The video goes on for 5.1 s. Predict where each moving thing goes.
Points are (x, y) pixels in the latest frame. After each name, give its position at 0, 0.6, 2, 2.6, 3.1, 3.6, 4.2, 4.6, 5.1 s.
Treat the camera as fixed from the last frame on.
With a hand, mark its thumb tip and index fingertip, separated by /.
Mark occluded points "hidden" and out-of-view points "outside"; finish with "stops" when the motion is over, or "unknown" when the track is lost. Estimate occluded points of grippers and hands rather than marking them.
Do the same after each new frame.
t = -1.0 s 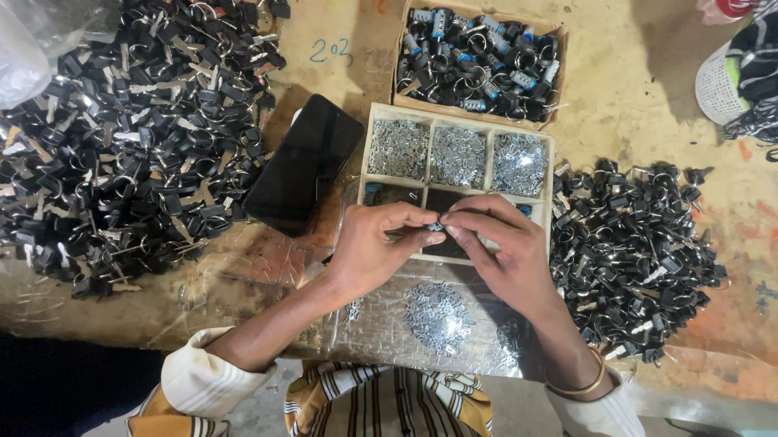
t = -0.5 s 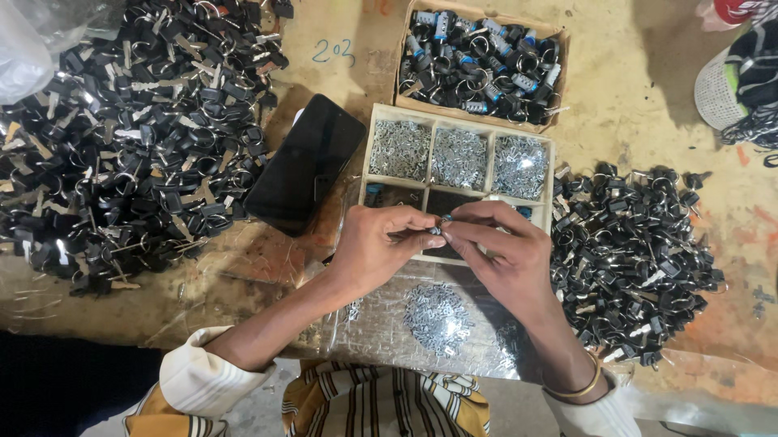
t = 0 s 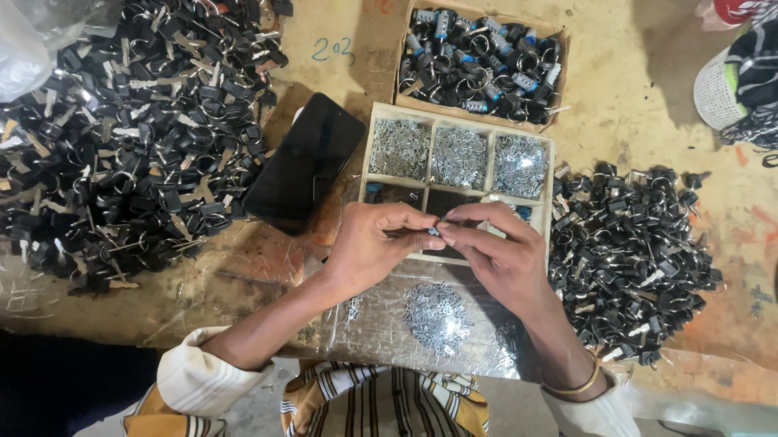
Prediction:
small metal lock cylinder with blue end: (434, 229) (435, 229) (440, 222) (440, 218) (440, 219) (439, 224) (431, 228) (435, 226) (433, 279)
left hand: (435, 240)/(437, 223) (434, 238)/(433, 222) (427, 228)/(435, 208) (428, 228)/(430, 215) (423, 227)/(421, 220) (428, 232)/(427, 224) (425, 236)/(423, 227) (423, 235)/(419, 225) (416, 287)/(414, 275)
right hand: (449, 237)/(442, 225) (450, 236)/(446, 223) (460, 219)/(460, 210) (453, 230)/(450, 213) (457, 220)/(460, 214) (444, 217)/(448, 213) (439, 223)/(439, 217) (503, 243)/(497, 225) (486, 378)/(500, 368)

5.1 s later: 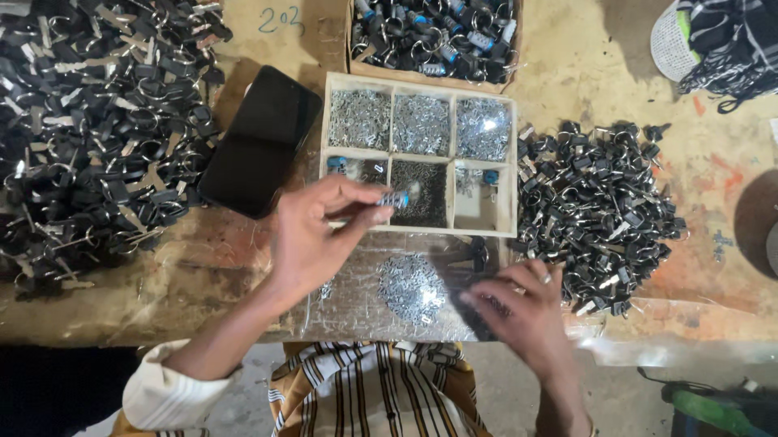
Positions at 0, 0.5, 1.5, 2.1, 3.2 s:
small metal lock cylinder with blue end: (394, 200) (384, 340) (379, 346) (302, 342) (358, 350)
left hand: (378, 210)/(375, 198) (376, 352)/(372, 336) (368, 365)/(363, 351) (301, 359)/(290, 347) (354, 367)/(350, 354)
right hand: (459, 306)/(471, 295) (441, 365)/(443, 350) (393, 358)/(390, 342) (356, 364)/(342, 356) (369, 357)/(371, 344)

